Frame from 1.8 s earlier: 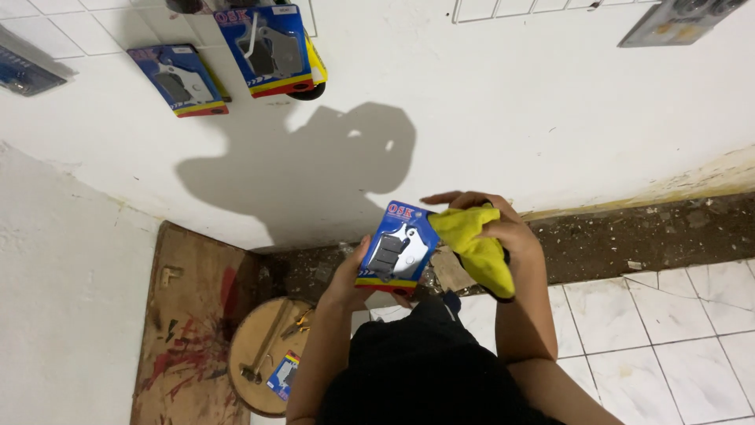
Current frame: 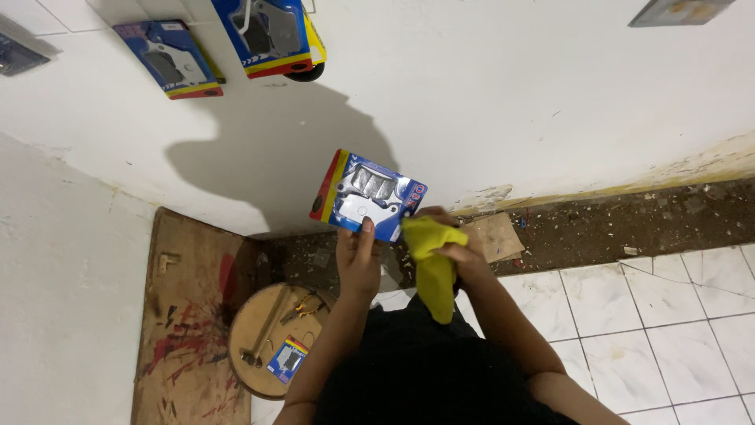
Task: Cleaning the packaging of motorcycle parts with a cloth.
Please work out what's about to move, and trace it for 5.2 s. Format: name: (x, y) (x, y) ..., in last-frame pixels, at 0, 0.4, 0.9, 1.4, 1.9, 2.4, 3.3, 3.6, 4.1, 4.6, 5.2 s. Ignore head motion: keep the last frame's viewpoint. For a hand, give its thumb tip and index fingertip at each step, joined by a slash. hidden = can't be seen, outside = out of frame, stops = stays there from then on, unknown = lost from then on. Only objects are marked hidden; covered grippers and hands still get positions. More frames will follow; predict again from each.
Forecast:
blue brake pad package: (368, 197) (373, 203) (374, 207) (371, 207) (368, 206) (366, 205) (361, 206) (362, 209) (366, 226) (380, 220) (384, 222)
yellow cleaning cloth: (433, 260) (433, 234) (419, 235) (417, 234) (414, 235) (408, 234) (403, 235) (407, 229) (414, 236) (388, 259) (388, 256)
left hand: (368, 225)/(357, 202) (373, 231)/(367, 213) (373, 234)/(372, 218) (372, 233)/(372, 218) (369, 237)/(362, 215) (367, 236)/(359, 214) (361, 238)/(355, 217) (361, 240)/(354, 218) (362, 243)/(363, 235) (375, 248)/(378, 244) (380, 247)/(380, 240)
right hand: (430, 252)/(421, 228) (425, 232)/(433, 203) (408, 234)/(411, 204) (411, 235)/(411, 206) (407, 235)/(409, 206) (396, 234)/(404, 209) (391, 239)/(394, 217) (397, 230)/(400, 208) (406, 240)/(406, 213) (375, 266)/(377, 237) (377, 262)/(378, 236)

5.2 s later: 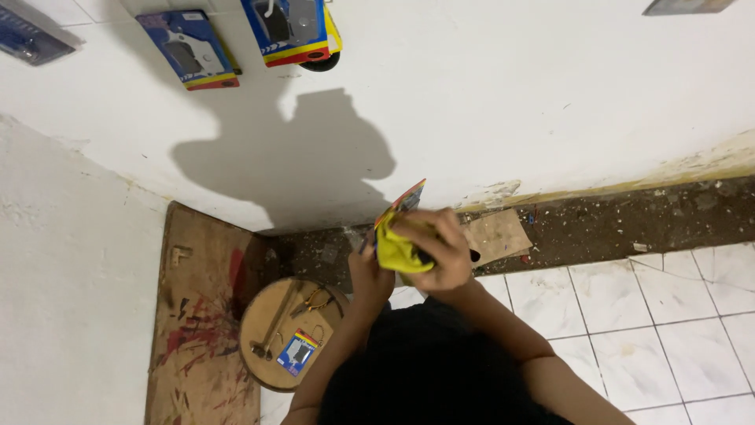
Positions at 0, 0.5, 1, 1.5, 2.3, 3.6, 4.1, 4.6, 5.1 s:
yellow cleaning cloth: (402, 249) (412, 242) (406, 245) (415, 234) (422, 221) (419, 241) (416, 241) (413, 238) (409, 238)
left hand: (393, 240)/(393, 233) (399, 240)/(398, 229) (402, 242)/(402, 240) (402, 238)/(403, 233) (404, 232)/(405, 231) (384, 227)/(385, 250) (381, 232)/(383, 232) (380, 240)/(382, 230) (383, 238)/(385, 232)
right hand: (392, 255)/(393, 228) (399, 241)/(404, 216) (395, 248)/(398, 219) (402, 233)/(410, 208) (411, 224)/(421, 201) (406, 242)/(412, 219) (402, 247)/(405, 222) (404, 244)/(403, 218) (396, 240)/(401, 215)

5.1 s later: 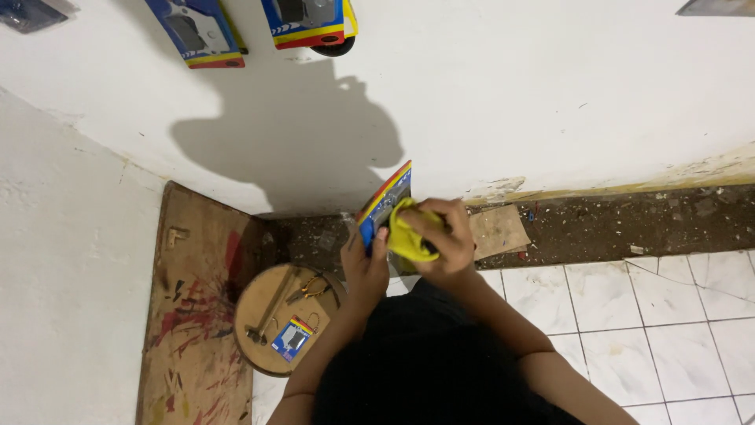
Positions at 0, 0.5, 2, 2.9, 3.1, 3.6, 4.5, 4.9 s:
blue brake pad package: (387, 209) (387, 206) (395, 205) (388, 205) (389, 208) (365, 201) (359, 198) (356, 194)
yellow cleaning cloth: (412, 234) (430, 219) (410, 234) (398, 260) (410, 233) (395, 259) (419, 228) (396, 255)
left hand: (385, 232)/(386, 226) (370, 230)/(381, 224) (373, 232)/(388, 221) (364, 226)/(384, 229) (365, 228)/(383, 229) (343, 231)/(355, 215) (335, 225)/(346, 207) (334, 225)/(344, 207)
right hand: (398, 235)/(404, 210) (424, 216)/(430, 191) (399, 231)/(403, 213) (387, 254)/(383, 243) (397, 234)/(402, 211) (383, 257)/(385, 245) (410, 220)/(419, 203) (386, 259)/(391, 240)

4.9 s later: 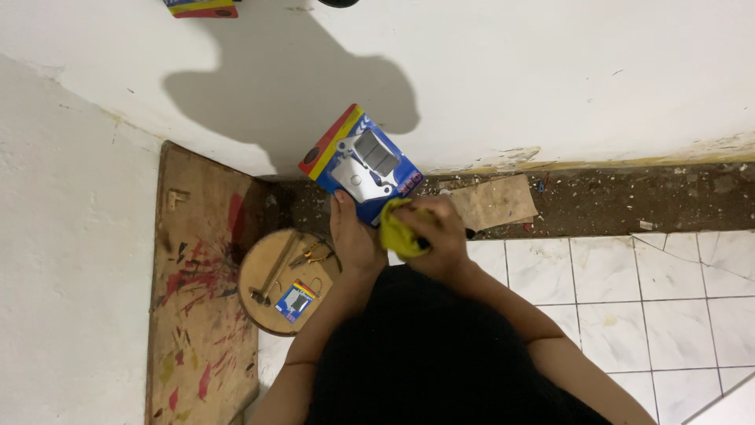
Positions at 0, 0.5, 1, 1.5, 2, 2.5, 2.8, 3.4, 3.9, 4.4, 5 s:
blue brake pad package: (361, 165) (362, 168) (366, 170) (400, 182) (399, 185) (401, 187) (407, 189) (404, 182) (401, 183) (407, 191) (397, 182)
yellow cleaning cloth: (401, 230) (408, 220) (436, 194) (407, 221) (407, 229) (410, 227) (417, 215) (419, 221) (412, 224) (438, 195) (418, 230)
left hand: (338, 197)/(348, 179) (340, 197)/(350, 178) (341, 199)/(349, 179) (374, 204)/(394, 198) (371, 202)/(393, 202) (374, 204)/(397, 215) (381, 206)/(400, 216) (382, 202)/(402, 212) (375, 199)/(396, 220) (376, 205)/(397, 212) (368, 198)/(391, 202)
right hand: (391, 234)/(397, 214) (395, 222)/(403, 197) (433, 185)/(439, 166) (395, 226)/(400, 209) (395, 231)/(397, 212) (400, 232)/(398, 213) (404, 219)/(405, 201) (405, 223)/(404, 211) (399, 228)/(396, 215) (424, 197)/(428, 180) (407, 235)/(405, 218)

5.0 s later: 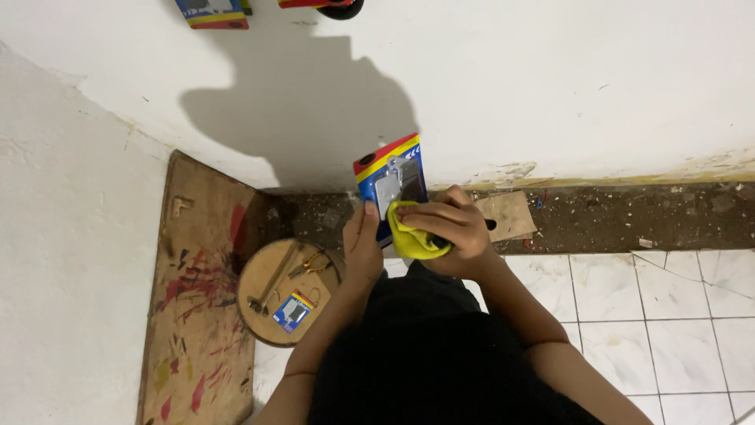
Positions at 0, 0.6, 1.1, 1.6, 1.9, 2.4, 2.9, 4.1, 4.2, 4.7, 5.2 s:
blue brake pad package: (394, 189) (400, 186) (396, 182) (397, 186) (401, 190) (389, 196) (398, 202) (381, 200) (382, 199) (390, 201) (395, 194)
yellow cleaning cloth: (414, 234) (417, 228) (415, 229) (413, 234) (415, 232) (427, 209) (430, 216) (417, 234) (419, 233) (426, 227) (435, 220)
left hand: (365, 204)/(388, 208) (380, 211)/(398, 205) (379, 213)/(400, 215) (378, 214)/(399, 225) (380, 215)/(400, 225) (363, 216)/(386, 214) (366, 227)/(382, 221) (348, 202)/(371, 205) (350, 199)/(373, 207) (359, 202)/(380, 205) (366, 199)/(382, 195)
right hand: (403, 239)/(402, 222) (408, 228)/(403, 216) (400, 232)/(401, 217) (397, 236)/(400, 219) (399, 234)/(400, 218) (417, 216)/(420, 194) (419, 222)/(422, 200) (424, 241)/(401, 234) (425, 240)/(402, 231) (422, 232)/(412, 217) (417, 227)/(430, 205)

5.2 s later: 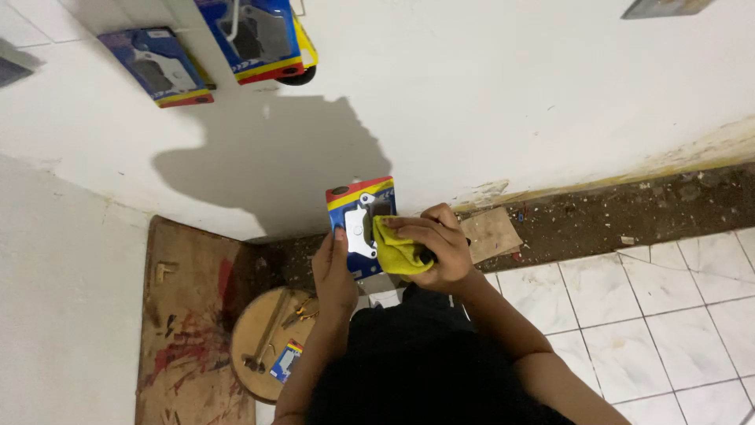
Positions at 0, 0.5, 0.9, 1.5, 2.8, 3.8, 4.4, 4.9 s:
yellow cleaning cloth: (400, 248) (429, 221) (413, 233) (414, 231) (384, 247) (390, 242) (386, 245) (389, 250)
left hand: (338, 235)/(353, 229) (346, 237)/(353, 221) (347, 238)/(367, 259) (347, 241)/(366, 264) (358, 254)/(362, 234) (362, 248)/(369, 231) (361, 253)/(367, 228) (359, 251)/(368, 221)
right hand: (384, 257)/(393, 234) (421, 224)/(427, 198) (401, 230)/(405, 206) (412, 225)/(413, 201) (375, 251)/(376, 222) (384, 243)/(381, 213) (374, 244)/(372, 219) (381, 244)/(376, 224)

